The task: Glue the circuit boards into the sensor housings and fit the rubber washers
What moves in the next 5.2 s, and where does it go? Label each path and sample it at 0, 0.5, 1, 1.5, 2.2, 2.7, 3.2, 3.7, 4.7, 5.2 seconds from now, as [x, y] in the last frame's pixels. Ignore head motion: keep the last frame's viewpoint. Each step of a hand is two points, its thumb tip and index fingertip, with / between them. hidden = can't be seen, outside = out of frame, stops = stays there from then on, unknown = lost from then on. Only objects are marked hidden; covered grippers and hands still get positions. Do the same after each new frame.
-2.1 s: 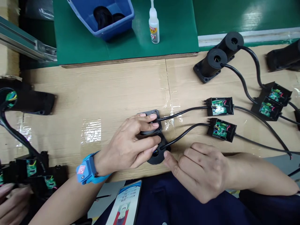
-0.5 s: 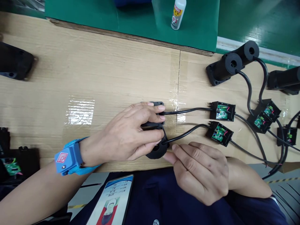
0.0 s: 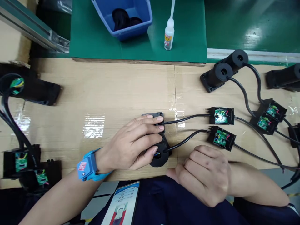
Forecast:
black sensor housing with cable and driver box: [154, 123] [153, 124] [161, 124] [167, 128] [179, 147] [186, 155] [187, 184] [193, 205] [182, 194] [183, 205]
left hand: [154, 146]/[162, 142] [158, 136]/[155, 123] [159, 125]/[158, 118] [172, 133]/[162, 114] [188, 150]/[184, 128] [197, 158]/[196, 140] outside/[187, 160] outside/[192, 184] outside/[154, 186] unknown
right hand: [169, 170]/[180, 170] [175, 168]/[182, 166] [179, 160]/[188, 166] [180, 162]/[190, 169] [182, 162]/[185, 131] [186, 186]/[189, 141] outside/[201, 162] outside/[202, 187] outside/[195, 181] outside/[218, 204]

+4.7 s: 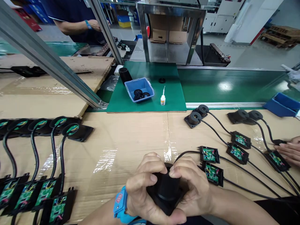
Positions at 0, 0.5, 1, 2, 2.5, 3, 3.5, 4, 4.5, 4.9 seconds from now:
black sensor housing with cable and driver box: [167, 188] [166, 186] [169, 178] [170, 170] [157, 143] [157, 143] [161, 135] [175, 119] stops
black sensor housing with cable and driver box: hidden hidden hidden hidden [155, 177] [153, 173] [157, 151] [171, 130] stops
right hand: [167, 218]/[173, 176] [172, 218]/[179, 179] [174, 203]/[184, 186] [171, 183]/[180, 165] [159, 198]/[158, 180] [156, 183]/[156, 174] [185, 154]/[185, 147] [187, 141]/[189, 134] outside outside

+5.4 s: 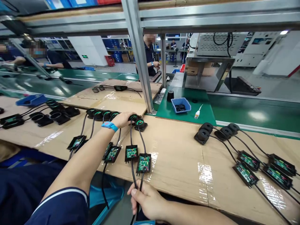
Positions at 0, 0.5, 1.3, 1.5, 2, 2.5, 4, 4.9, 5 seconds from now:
black sensor housing with cable and driver box: [140, 125] [146, 129] [179, 142] [181, 143] [185, 143] stops
black sensor housing with cable and driver box: [134, 119] [135, 131] [168, 149] [172, 152] [176, 155] [176, 155] [177, 155] [177, 165] [178, 166]
white glue bottle: [197, 114] [197, 114] [197, 114] [197, 114] [197, 114] [197, 114] [215, 135] [218, 153] [214, 147]
left hand: [138, 119]/[137, 114] [139, 137]/[142, 123] [174, 142]/[176, 130] [183, 146]/[184, 135] [180, 106]/[179, 102] unknown
right hand: [132, 187]/[129, 194] [183, 173]/[177, 176] [246, 188]/[241, 177] [248, 181]/[245, 175] [257, 174]/[253, 170] [231, 136]/[226, 137] [218, 129]/[215, 135] [220, 145]/[215, 150] [217, 140]/[213, 144]

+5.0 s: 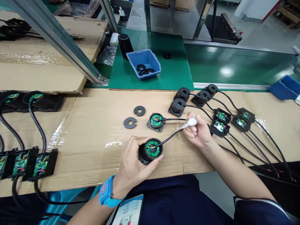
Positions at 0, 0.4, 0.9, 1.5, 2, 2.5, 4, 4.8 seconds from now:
black sensor housing with cable and driver box: [150, 150] [153, 151] [155, 158] [156, 159] [157, 159] [157, 158] [157, 160] [161, 156]
white glue bottle: [191, 122] [196, 117] [194, 132] [189, 136] [188, 136] [187, 137] [189, 136] [184, 132]
left hand: [159, 153]/[150, 141] [157, 153]/[151, 149] [157, 160]/[154, 157] [158, 162]/[155, 162] [158, 161]/[156, 161] [158, 161]/[157, 161] [161, 163]/[155, 157] [166, 166]/[158, 148]
right hand: [195, 115]/[189, 119] [194, 110]/[196, 115] [190, 128]/[188, 134] [178, 135]/[182, 141] [177, 137]/[182, 142] [176, 138]/[182, 143] [172, 141]/[183, 142] [168, 136]/[179, 138]

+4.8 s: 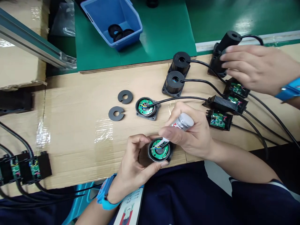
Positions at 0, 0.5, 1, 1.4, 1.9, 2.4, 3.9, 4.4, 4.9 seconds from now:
black sensor housing with cable and driver box: [147, 108] [147, 108] [147, 108] [147, 108] [145, 107] [139, 122] [141, 125] [150, 124] [151, 125]
white glue bottle: [180, 126] [180, 127] [183, 128] [186, 123] [199, 88] [181, 89] [178, 98] [172, 95] [172, 96]
left hand: [164, 162]/[149, 144] [165, 162]/[150, 145] [166, 162]/[152, 144] [166, 162]/[152, 145] [152, 121]/[139, 98] [145, 124]/[140, 108] [151, 130]/[144, 111] [156, 133]/[152, 109] [157, 134]/[153, 110]
right hand: [153, 135]/[174, 134] [153, 138]/[175, 135] [154, 143]/[176, 136] [161, 132]/[184, 132] [203, 49]/[196, 89] [175, 75]/[179, 97] [163, 97]/[175, 106] [146, 93]/[166, 105] [146, 95]/[166, 105]

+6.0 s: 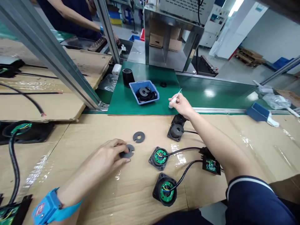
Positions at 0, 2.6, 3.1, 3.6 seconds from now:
white glue bottle: [173, 101] [174, 108] stops
black slotted rubber washer: [127, 151] [171, 189] [168, 190] [168, 192]
left hand: [132, 156]/[128, 153] [173, 203]/[177, 180] [168, 201]/[177, 180] [162, 195]/[172, 180]

